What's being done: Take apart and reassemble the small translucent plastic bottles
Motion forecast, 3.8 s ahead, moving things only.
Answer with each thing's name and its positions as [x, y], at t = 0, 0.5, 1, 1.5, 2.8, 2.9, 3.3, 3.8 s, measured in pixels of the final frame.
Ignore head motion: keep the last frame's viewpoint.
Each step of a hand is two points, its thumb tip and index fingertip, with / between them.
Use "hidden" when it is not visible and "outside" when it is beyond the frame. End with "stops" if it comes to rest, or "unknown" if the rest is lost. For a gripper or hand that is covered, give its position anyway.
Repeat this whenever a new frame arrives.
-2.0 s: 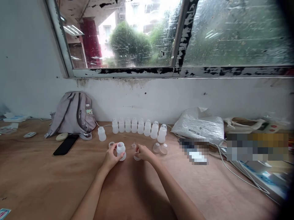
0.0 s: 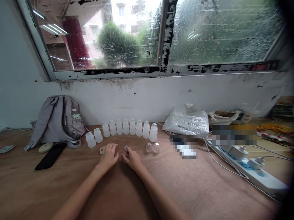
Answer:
translucent screw ring: [124, 158] [124, 158] [124, 157] [117, 152] [109, 149] stops
left hand: [117, 152]/[119, 145] [125, 165]/[126, 155] [126, 163]/[125, 158] [118, 156]/[116, 150] [116, 159]/[116, 152] [116, 159]/[115, 153] [117, 159]/[119, 154] [114, 155]/[117, 150]
right hand: [123, 156]/[125, 154] [124, 155]/[126, 158] [124, 155]/[125, 155] [132, 151]/[131, 147] [132, 150]/[130, 147] [132, 150]/[130, 147] [131, 149]/[130, 148] [133, 147]/[132, 146]

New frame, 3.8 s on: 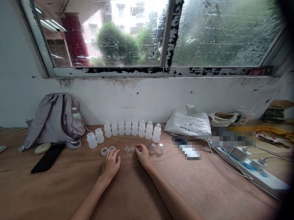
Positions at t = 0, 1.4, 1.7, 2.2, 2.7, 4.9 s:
translucent plastic bottle: [108, 130] [122, 161] [124, 158] [128, 171] [128, 171] [131, 170]
clear dome cap: [107, 123] [125, 154] [125, 148] [128, 149] [131, 151] [132, 154]
translucent screw ring: hidden hidden [124, 152] [128, 156] [130, 156] [131, 160]
left hand: [118, 157]/[120, 151] [125, 160]/[123, 149] [131, 161]/[125, 149] [134, 167]/[133, 165] [130, 161]/[135, 164] [134, 168]/[134, 169]
right hand: [137, 148]/[135, 147] [137, 148]/[135, 146] [136, 143]/[134, 145] [126, 146]/[123, 148] [129, 147]/[129, 153] [136, 147]/[131, 155]

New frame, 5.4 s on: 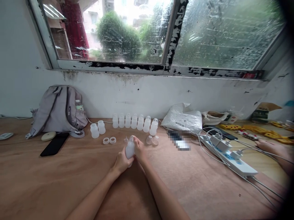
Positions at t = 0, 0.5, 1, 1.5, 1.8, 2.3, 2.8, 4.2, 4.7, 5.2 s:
translucent plastic bottle: [130, 153] [126, 149] [127, 153] [128, 155] [126, 153] [127, 153] [125, 156] [113, 128] [110, 121] [109, 125]
clear dome cap: [132, 141] [130, 138] [140, 135] [144, 139] stops
translucent screw ring: [131, 145] [129, 142] [129, 143] [131, 145] [128, 143] [127, 145] [127, 143] [136, 147] [126, 152] [126, 152]
clear silicone nipple: hidden hidden [130, 138] [132, 140] [129, 138] [128, 138] [127, 138] [136, 142] [128, 148] [128, 147]
left hand: [134, 156]/[131, 148] [130, 153]/[128, 146] [132, 154]/[131, 146] [133, 157]/[131, 150] [132, 154]/[130, 148] [132, 154]/[128, 147] [126, 151]/[131, 151] [117, 129]/[113, 123] [113, 120]/[108, 117] [111, 123]/[108, 119]
right hand: [135, 137]/[133, 144] [128, 142]/[130, 137] [140, 135]/[145, 131] [143, 139]/[145, 135] [137, 135]/[138, 131] [122, 142]/[122, 137] [127, 140]/[124, 134] [136, 140]/[136, 142] [127, 148]/[127, 148] [128, 145]/[128, 147]

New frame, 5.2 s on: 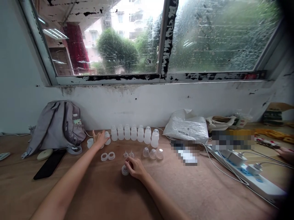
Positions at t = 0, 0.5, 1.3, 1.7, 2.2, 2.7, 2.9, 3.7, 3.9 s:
translucent screw ring: [125, 170] [125, 171] [125, 160] [124, 163] [125, 164] [123, 160] [122, 160] [119, 159] [118, 157]
clear silicone nipple: [126, 165] [126, 166] [125, 156] [125, 159] [126, 162] [133, 156] [134, 154] [137, 154] [136, 153]
left hand: [109, 137]/[106, 132] [109, 137]/[106, 132] [124, 165]/[125, 155] [123, 166]/[125, 158] [123, 167]/[126, 158] [123, 164]/[122, 157] [122, 163]/[119, 154] [121, 163]/[120, 158] [121, 162]/[119, 155]
right hand: [126, 162]/[127, 165] [123, 167]/[125, 166] [128, 160]/[127, 159] [128, 164]/[126, 161] [130, 165]/[127, 161] [132, 158]/[131, 155] [134, 154]/[134, 153] [138, 156]/[135, 151] [137, 156]/[135, 152]

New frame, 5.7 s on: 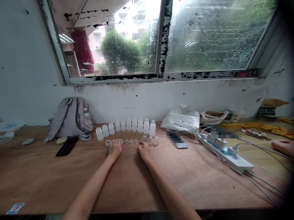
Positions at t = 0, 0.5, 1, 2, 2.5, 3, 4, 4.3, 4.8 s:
translucent plastic bottle: [118, 125] [118, 125] [118, 126] [125, 149] [130, 153] [132, 154] [129, 157] [131, 159] [132, 159]
clear dome cap: [117, 119] [117, 119] [117, 119] [124, 145] [129, 145] [135, 140] [149, 139] [152, 147] [152, 146]
left hand: [120, 145]/[122, 140] [123, 146]/[126, 141] [116, 122]/[117, 117] [124, 149]/[125, 144] [129, 146]/[130, 141] [135, 152]/[135, 149] [128, 149]/[136, 151] [131, 151]/[138, 153] [132, 151]/[138, 153]
right hand: [141, 147]/[138, 144] [140, 147]/[137, 144] [140, 147]/[137, 146] [139, 148]/[137, 146] [137, 147]/[135, 146] [142, 137]/[136, 139] [148, 140]/[147, 137] [155, 146]/[151, 144] [154, 146]/[152, 142]

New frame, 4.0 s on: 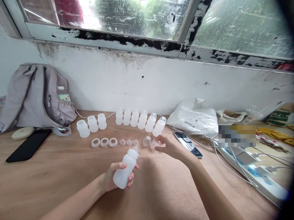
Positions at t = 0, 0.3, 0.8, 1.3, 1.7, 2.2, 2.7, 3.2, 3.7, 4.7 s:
translucent plastic bottle: [125, 170] [128, 174] [129, 174] [130, 175] [131, 176] [120, 185] [122, 172] [123, 158] [123, 153] [111, 119]
clear dome cap: [156, 145] [158, 154] [158, 152] [163, 153] stops
screw ring with clear nipple: [133, 153] [137, 156] [138, 157] [138, 157] [138, 156] [134, 164] [135, 155] [139, 149] [137, 155] [138, 155]
left hand: [126, 165]/[137, 168] [130, 170]/[140, 171] [133, 171]/[142, 172] [135, 172]/[142, 171] [138, 177]/[140, 173] [116, 168]/[127, 187] [124, 158]/[135, 174] [123, 152]/[125, 147] [126, 160]/[121, 139] [113, 115]/[110, 111]
right hand: [156, 148]/[155, 142] [162, 155]/[157, 150] [160, 153]/[158, 147] [159, 149]/[158, 144] [130, 153]/[136, 160] [133, 175]/[127, 154] [142, 143]/[142, 150] [144, 142]/[144, 147] [140, 145]/[140, 149] [140, 145]/[140, 151]

